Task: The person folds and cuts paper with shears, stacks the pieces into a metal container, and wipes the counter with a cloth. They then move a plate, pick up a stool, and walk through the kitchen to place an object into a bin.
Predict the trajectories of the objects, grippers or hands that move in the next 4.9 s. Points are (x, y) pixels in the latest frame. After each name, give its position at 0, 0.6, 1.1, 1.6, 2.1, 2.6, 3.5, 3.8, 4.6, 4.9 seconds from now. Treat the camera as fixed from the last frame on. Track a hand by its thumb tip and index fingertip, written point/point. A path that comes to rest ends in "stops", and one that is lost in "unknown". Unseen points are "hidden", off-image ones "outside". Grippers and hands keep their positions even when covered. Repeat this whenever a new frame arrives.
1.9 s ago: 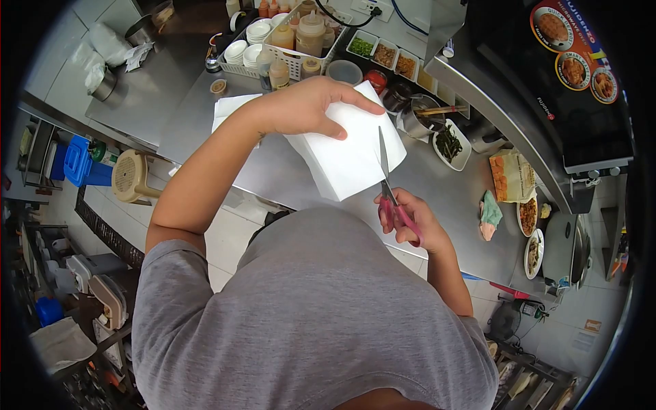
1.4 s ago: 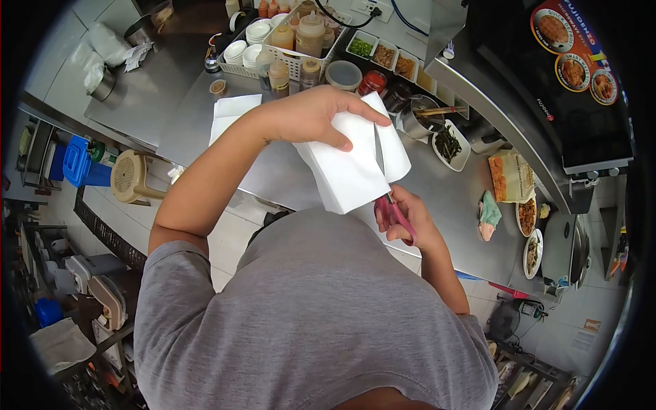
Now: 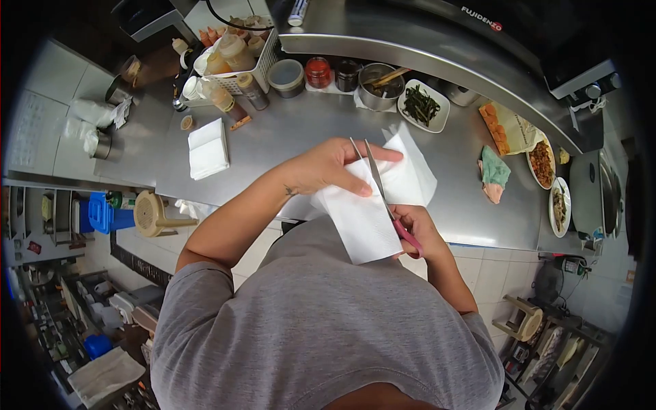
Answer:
pink-handled scissors: (391, 212) (367, 212) (339, 181) (339, 157) (339, 157) (339, 157) hidden hidden hidden hidden
white paper sheets: (374, 205) (355, 226) (205, 244) (158, 276) (149, 256) (158, 185) (166, 173) (105, 232) (74, 277) (67, 280)
stack of folded white napkins: (208, 149) (208, 149) (208, 149) (208, 149) (208, 149) (208, 149) (160, 152) (99, 225) (74, 277) (68, 280)
left hand: (370, 195)/(394, 158) (353, 215)/(365, 176) (199, 256)/(197, 218) (146, 272)/(131, 246) (135, 232)/(127, 218) (153, 181)/(147, 162) (154, 172)/(154, 156) (98, 238)/(96, 233) (70, 286)/(69, 283) (70, 288)/(64, 290)
right hand: (381, 251)/(378, 215) (367, 231)/(360, 218) (333, 196)/(346, 181) (150, 235)/(140, 228) (140, 238)/(138, 229) (159, 170)/(157, 160) (164, 160)/(174, 145) (102, 225)/(106, 220) (65, 258)/(72, 270) (59, 267)/(68, 277)

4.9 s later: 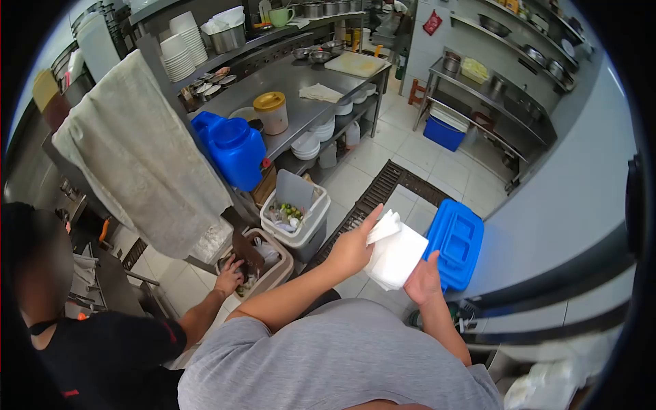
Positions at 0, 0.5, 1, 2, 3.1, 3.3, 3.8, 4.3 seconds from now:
white paper sheets: (395, 252) (401, 136) (373, 78) hidden (289, 63) (287, 63) (286, 72) (302, 85)
stack of folded white napkins: (395, 252) (401, 139) (372, 80) hidden (289, 63) (287, 63) (286, 72) (302, 86)
metal container of napkins: (227, 34) (227, 34) (227, 34) (309, 58) (305, 95) stops
left hand: (371, 245)/(377, 204) (383, 132)/(380, 106) (330, 70)/(321, 60) (317, 62)/(313, 60) (293, 82)/(291, 87) (305, 78)/(305, 84) (306, 83)/(305, 87) (308, 85)/(307, 88)
right hand: (439, 249)/(401, 238) (410, 140)/(409, 142) (396, 71)/(395, 68) (316, 82)/(312, 87) (299, 58)/(289, 58) (293, 58)/(285, 58) (289, 67)/(283, 70) (294, 84)/(294, 91)

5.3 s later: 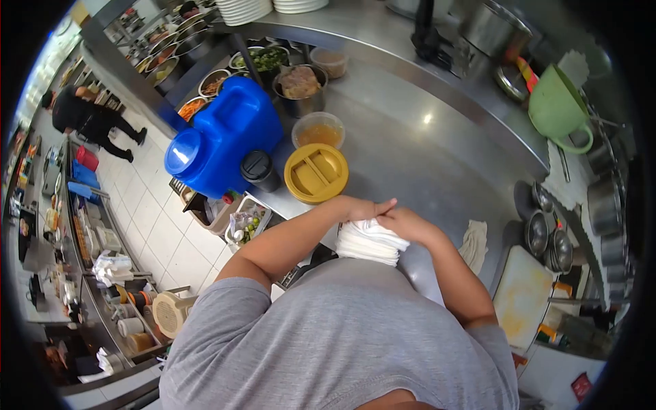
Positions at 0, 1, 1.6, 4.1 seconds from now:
metal container of napkins: (369, 242) (339, 81) outside hidden
left hand: (401, 199)/(395, 219) (309, 167)/(205, 24) (267, 91)/(227, 44) (138, 294)/(143, 299)
right hand: (377, 219)/(378, 216) (462, 120)/(413, 95) (307, 198)/(274, 125) (149, 209)/(152, 208)

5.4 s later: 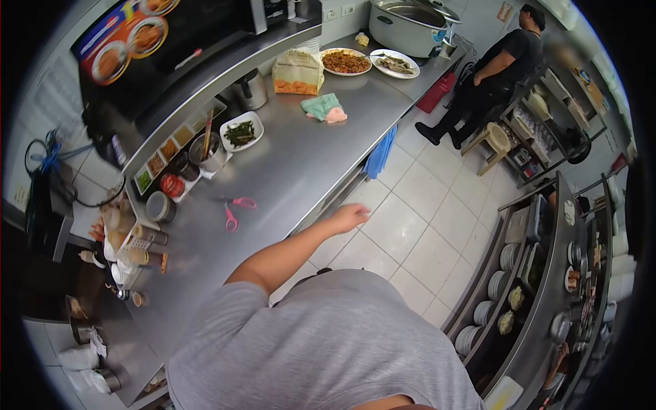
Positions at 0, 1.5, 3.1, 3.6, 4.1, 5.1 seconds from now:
green cloth: (323, 108) (328, 103) hidden hidden (354, 99) (335, 97)
left hand: (366, 216)/(367, 211) (344, 98)/(332, 97) unknown
right hand: (403, 324)/(405, 323) (437, 21)/(436, 18) (416, 64)/(412, 69) (425, 72)/(421, 75) (424, 72)/(425, 75) (341, 112)/(327, 101)

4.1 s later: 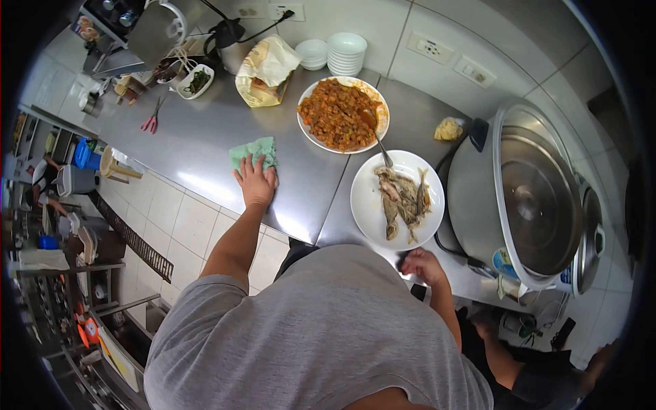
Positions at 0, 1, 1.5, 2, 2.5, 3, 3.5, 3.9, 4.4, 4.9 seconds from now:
pink-handled scissors: (153, 119) (153, 119) (153, 119) (146, 130) (94, 100) (132, 45) stops
green cloth: (253, 155) (259, 132) (189, 135) stops
left hand: (271, 167)/(261, 154) (168, 199)/(170, 194) (135, 230)/(136, 227) (153, 267)/(157, 270) (108, 219)/(111, 221) (109, 203)/(109, 207) (107, 178)/(108, 181) (99, 100)/(101, 96) (112, 77)/(115, 76) (117, 68)/(118, 67)
right hand: (408, 257)/(406, 259) (229, 148)/(237, 127) (153, 143)/(154, 129) (134, 129)/(131, 129) (81, 111)/(79, 102) (116, 54)/(120, 44) (99, 95)/(99, 88) (111, 120)/(113, 114) stops

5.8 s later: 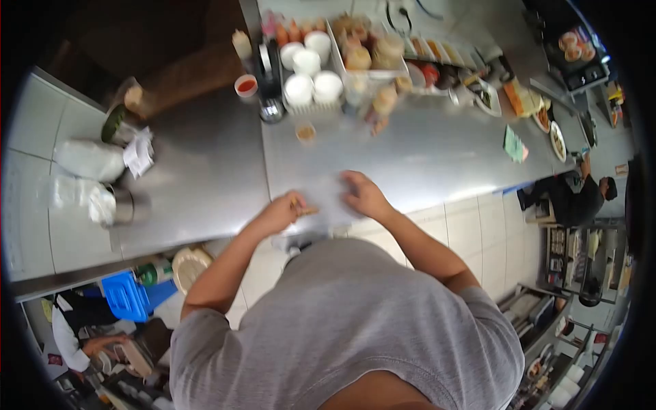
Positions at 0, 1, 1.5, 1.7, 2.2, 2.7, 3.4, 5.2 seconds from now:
wooden clothespin: (305, 210) hidden hidden hidden hidden (327, 306) (363, 283) hidden
wooden clothespin: (305, 210) (386, 243) (376, 215) (375, 217) (392, 212) hidden hidden hidden
left hand: (301, 206)/(302, 204) (357, 295)/(357, 293) (328, 313)/(328, 311) (326, 311)/(327, 309) (321, 305)/(322, 303) (320, 287)/(343, 292) (362, 280)/(364, 278) (360, 272)/(354, 271)
right hand: (347, 193)/(344, 174) (388, 243)/(383, 252) (375, 214)/(369, 222) (376, 218)/(370, 225) (393, 207)/(388, 211) (377, 234)/(372, 239) (375, 283)/(369, 289) (423, 316)/(422, 317)

